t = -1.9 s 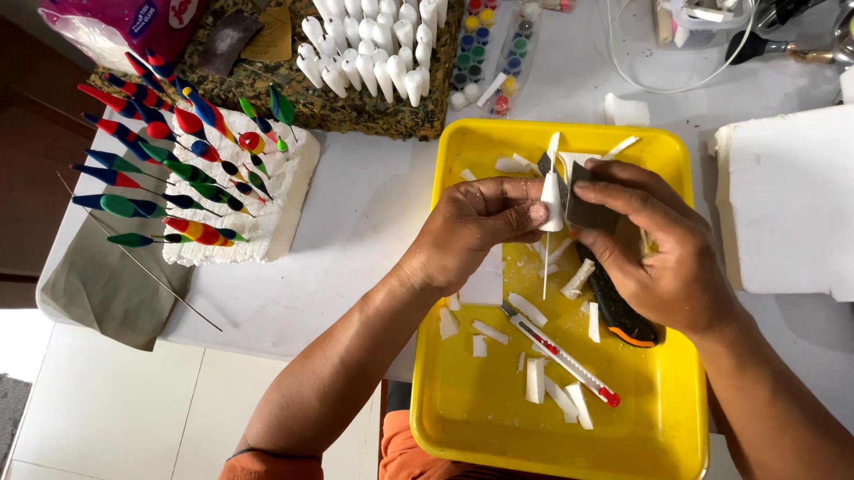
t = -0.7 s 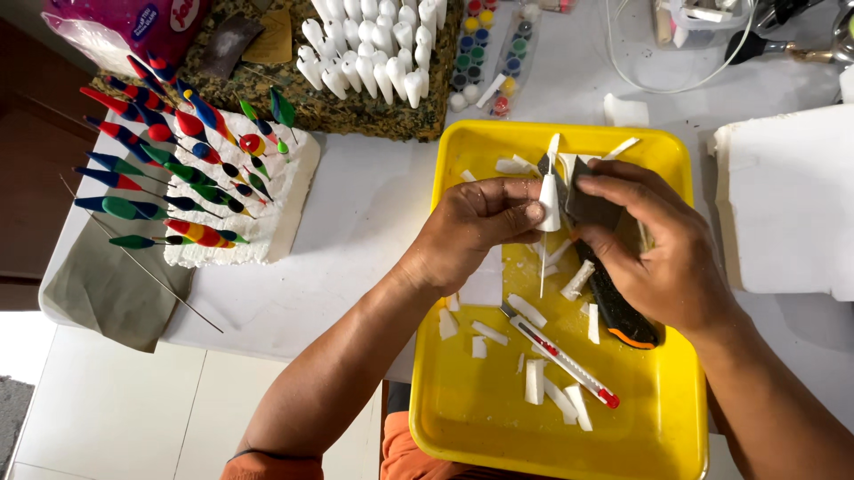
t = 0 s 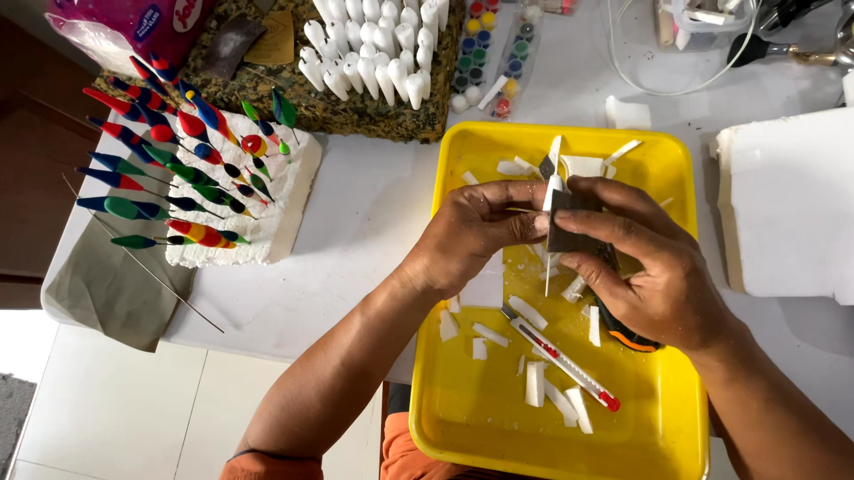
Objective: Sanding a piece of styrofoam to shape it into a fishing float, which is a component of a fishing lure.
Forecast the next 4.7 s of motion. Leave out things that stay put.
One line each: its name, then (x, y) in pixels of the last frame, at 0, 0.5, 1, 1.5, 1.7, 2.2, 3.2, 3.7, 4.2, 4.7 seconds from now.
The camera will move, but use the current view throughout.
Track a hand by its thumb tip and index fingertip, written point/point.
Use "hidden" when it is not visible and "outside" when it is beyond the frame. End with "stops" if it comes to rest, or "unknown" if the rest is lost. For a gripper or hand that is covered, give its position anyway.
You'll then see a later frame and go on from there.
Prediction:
white styrofoam cone on a thin stick: (551, 200) (555, 209) (552, 204) (547, 203) (549, 203) (541, 203) (599, 190) (575, 198) (596, 196) (590, 209)
small dark gray sandpaper piece: (574, 223) (591, 201) (584, 216) (569, 227) (584, 213) (636, 233) (686, 210) (663, 224) (684, 220) (669, 233)
left hand: (544, 223)/(559, 198) (544, 223)/(554, 196) (542, 219)/(547, 196) (540, 218)/(547, 196) (538, 214)/(545, 190) (531, 206)/(526, 200) (599, 285)/(557, 277) (608, 231)/(595, 197) (567, 191)/(556, 229) (579, 228)/(603, 205)
right hand: (566, 255)/(564, 219) (579, 233)/(586, 188) (572, 249)/(576, 205) (563, 258)/(562, 220) (576, 238)/(573, 194) (642, 272)/(605, 181) (620, 235)/(637, 205) (596, 245)/(623, 219) (615, 242)/(642, 214) (609, 252)/(625, 221)

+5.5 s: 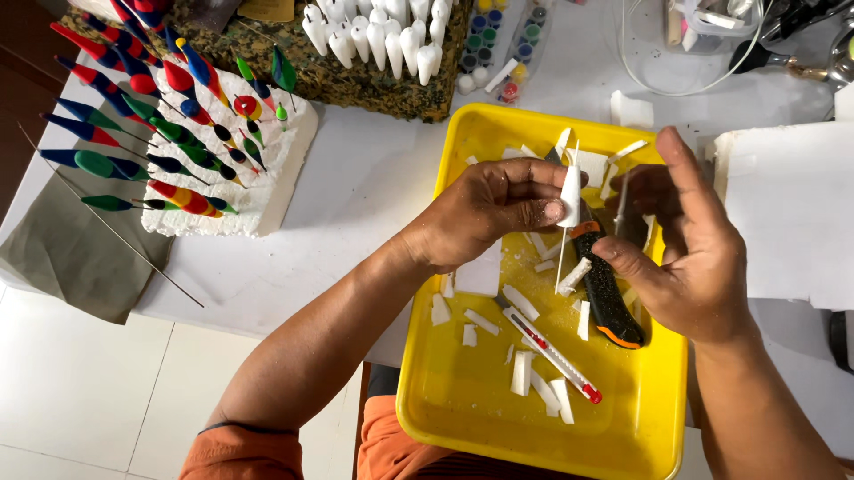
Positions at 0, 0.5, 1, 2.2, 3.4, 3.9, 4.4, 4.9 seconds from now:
small dark gray sandpaper piece: (631, 211) (593, 223) (600, 210) (605, 200) (600, 201) (579, 223) (592, 211) (596, 203)
left hand: (556, 213)/(572, 183) (562, 217)/(569, 196) (559, 215)/(567, 192) (558, 210)/(567, 192) (559, 212)/(563, 194) (558, 215)/(561, 198) (557, 214)/(562, 196) (554, 209)/(563, 187)
right hand: (603, 247)/(668, 138) (571, 261)/(595, 228) (586, 253)/(609, 206) (583, 226)/(598, 186) (580, 238)/(601, 196) (561, 256)/(575, 218) (570, 233)/(585, 191) (576, 226)/(593, 187)

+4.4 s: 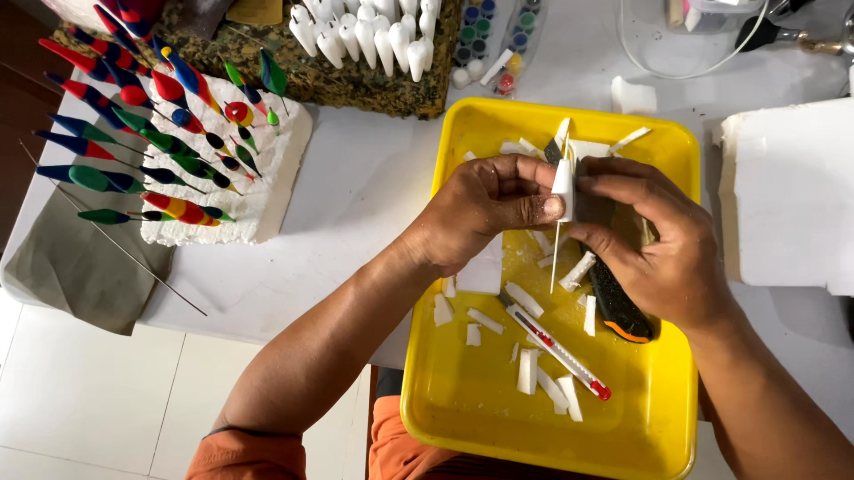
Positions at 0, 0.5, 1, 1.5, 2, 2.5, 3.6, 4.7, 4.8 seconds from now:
small dark gray sandpaper piece: (592, 203) (596, 193) (599, 193) (581, 209) (587, 202) (603, 182) (592, 195) (587, 201) (607, 180)
right hand: (570, 225)/(584, 182) (576, 219)/(592, 177) (577, 227)/(594, 185) (563, 240)/(572, 206) (567, 232)/(576, 194) (585, 204)/(600, 166) (571, 237)/(588, 188) (568, 231)/(576, 187) (587, 207)/(598, 164)

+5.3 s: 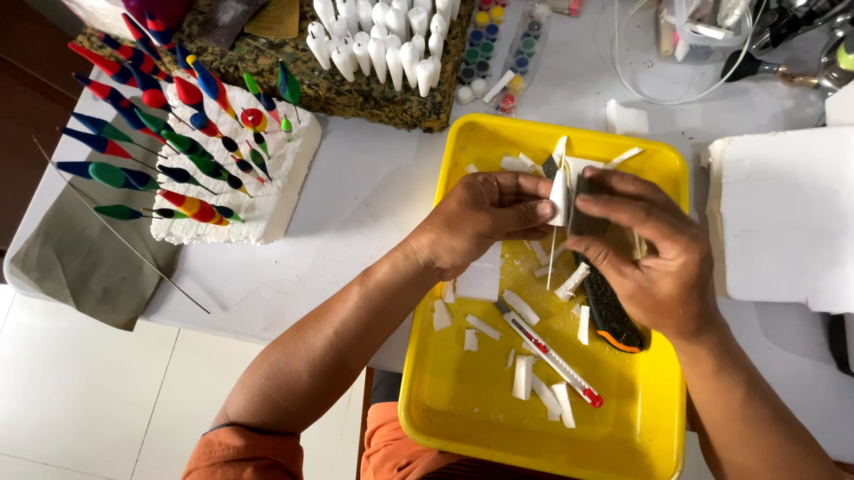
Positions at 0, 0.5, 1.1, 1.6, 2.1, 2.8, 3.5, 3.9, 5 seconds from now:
small dark gray sandpaper piece: (588, 208) (575, 220) (599, 198) (575, 218) (592, 203) (600, 198) (598, 199) (604, 197) (593, 206)
right hand: (567, 241)/(582, 201) (558, 246)/(563, 210) (578, 227)/(594, 186) (557, 247)/(562, 212) (572, 228)/(585, 189) (582, 227)/(596, 185) (578, 224)/(587, 180) (579, 226)/(595, 186) (569, 241)/(587, 198)

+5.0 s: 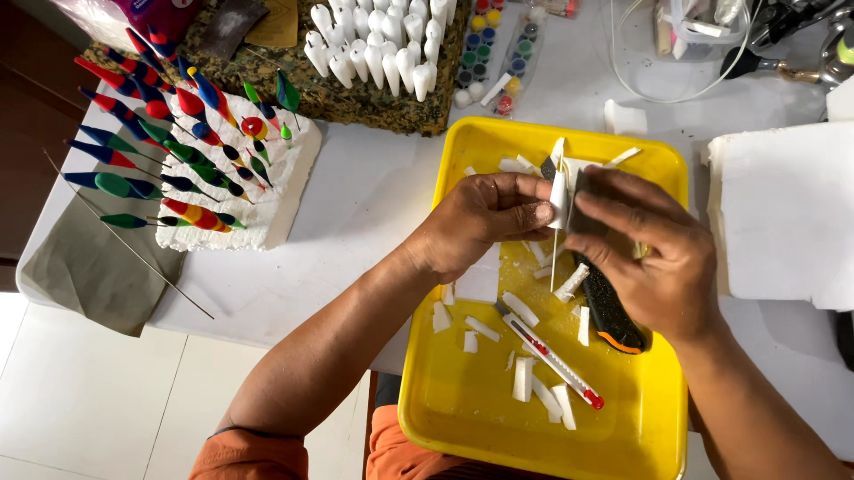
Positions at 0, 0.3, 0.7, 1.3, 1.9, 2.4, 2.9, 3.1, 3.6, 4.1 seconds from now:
right hand: (566, 242)/(582, 198) (579, 224)/(593, 182) (571, 236)/(588, 192) (568, 228)/(578, 187) (557, 252)/(565, 214) (562, 237)/(573, 199) (562, 245)/(572, 205) (561, 251)/(570, 216) (568, 237)/(582, 193) (582, 222)/(594, 180)

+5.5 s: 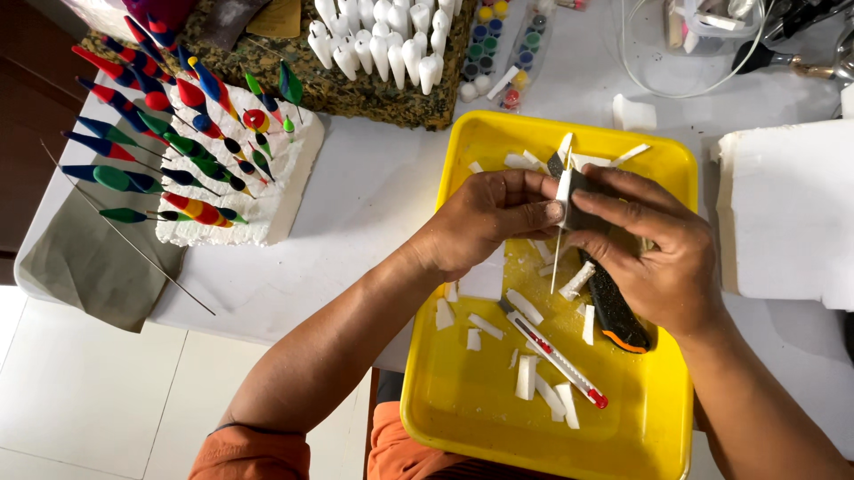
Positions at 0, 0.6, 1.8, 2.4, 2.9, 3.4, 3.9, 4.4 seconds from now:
small dark gray sandpaper piece: (588, 204) (591, 200) (599, 196) (580, 214) (596, 200) (585, 212) (593, 203) (606, 193)
right hand: (569, 236)/(579, 194) (571, 238)/(587, 193) (579, 223)/(588, 183) (561, 249)/(570, 207) (576, 227)/(586, 185) (566, 244)/(576, 205) (571, 232)/(584, 191) (584, 223)/(600, 176)

